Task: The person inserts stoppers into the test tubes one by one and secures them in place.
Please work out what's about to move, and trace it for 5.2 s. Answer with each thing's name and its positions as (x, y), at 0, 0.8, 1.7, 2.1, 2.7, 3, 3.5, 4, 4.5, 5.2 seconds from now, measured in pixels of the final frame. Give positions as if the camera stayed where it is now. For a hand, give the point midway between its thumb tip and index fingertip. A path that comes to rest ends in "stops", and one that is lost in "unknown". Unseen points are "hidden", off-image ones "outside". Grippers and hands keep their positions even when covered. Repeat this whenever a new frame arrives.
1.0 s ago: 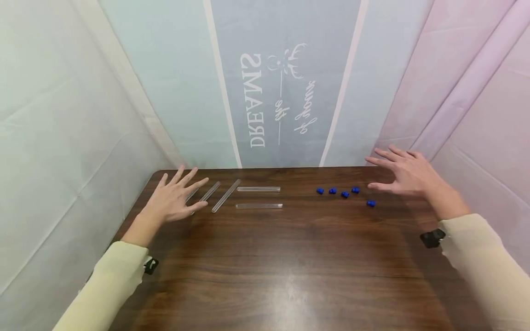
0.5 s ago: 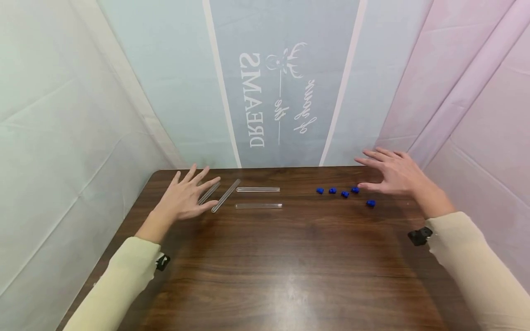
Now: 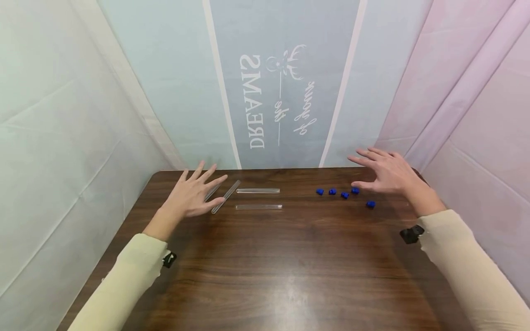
left hand: (227, 188) (239, 185) (251, 188) (256, 191) (260, 204) (260, 206) stops
right hand: (357, 171) (347, 171) (337, 173) (333, 176) (328, 187) (327, 190) stops

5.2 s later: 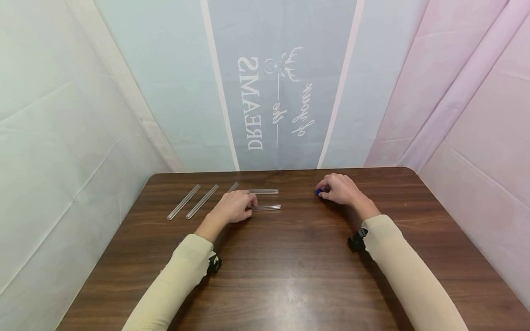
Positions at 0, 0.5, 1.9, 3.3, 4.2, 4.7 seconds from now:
clear test tube: (258, 208) (255, 209) (252, 199) (249, 200) stops
blue stopper: (318, 192) (318, 191) (318, 181) (317, 180) (322, 181) (322, 181)
left hand: (256, 209) (254, 211) (253, 203) (250, 203) stops
right hand: (322, 193) (323, 192) (322, 183) (322, 181) (326, 183) (327, 182)

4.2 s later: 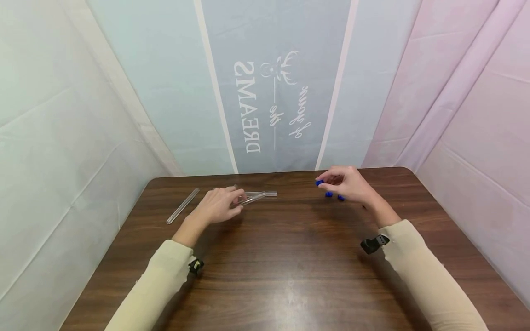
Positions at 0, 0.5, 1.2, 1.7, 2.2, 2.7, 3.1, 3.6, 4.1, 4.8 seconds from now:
clear test tube: (245, 201) (246, 201) (248, 200) (251, 201) (254, 202) (258, 203) (261, 203) (265, 203) (268, 203) (271, 203)
blue stopper: (320, 182) (319, 182) (317, 182) (313, 186) (311, 187) (307, 190) (305, 191) (303, 192) (300, 194) (297, 195)
left hand: (245, 205) (247, 204) (248, 203) (252, 204) (254, 205) (259, 206) (262, 205) (267, 204) (270, 205) (273, 206)
right hand: (324, 184) (324, 183) (322, 184) (318, 188) (315, 190) (312, 193) (310, 194) (308, 195) (305, 197) (302, 198)

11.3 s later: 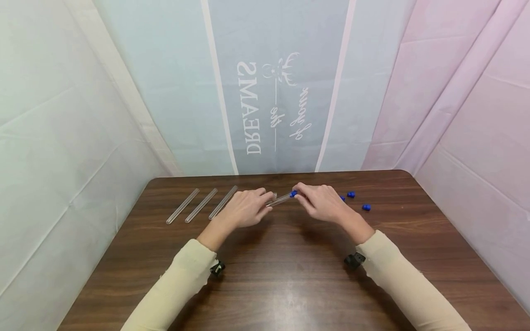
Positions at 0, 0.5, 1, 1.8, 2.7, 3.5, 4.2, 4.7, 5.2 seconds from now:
right hand: (298, 197) (300, 199) (300, 205) (302, 207) (300, 205) stops

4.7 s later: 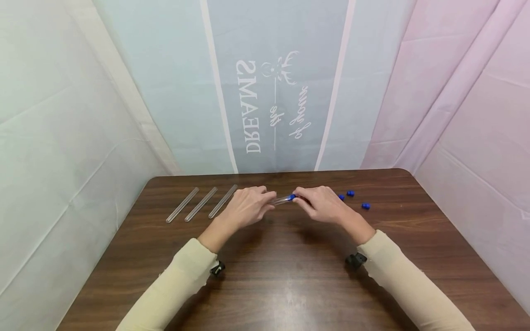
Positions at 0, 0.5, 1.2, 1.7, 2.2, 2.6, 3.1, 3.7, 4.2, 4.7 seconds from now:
clear test tube: (271, 203) (270, 204) (267, 204) (267, 207) (269, 204) (270, 204) (261, 209) (254, 206) stops
blue stopper: (292, 197) (290, 198) (287, 199) (287, 202) (292, 199) (295, 199) (285, 204) (277, 201) stops
left hand: (277, 205) (277, 203) (275, 204) (271, 210) (270, 207) (268, 207) (260, 211) (252, 209) stops
right hand: (298, 202) (296, 202) (296, 205) (296, 209) (301, 203) (302, 203) (316, 197) (326, 190) (330, 188) (330, 191)

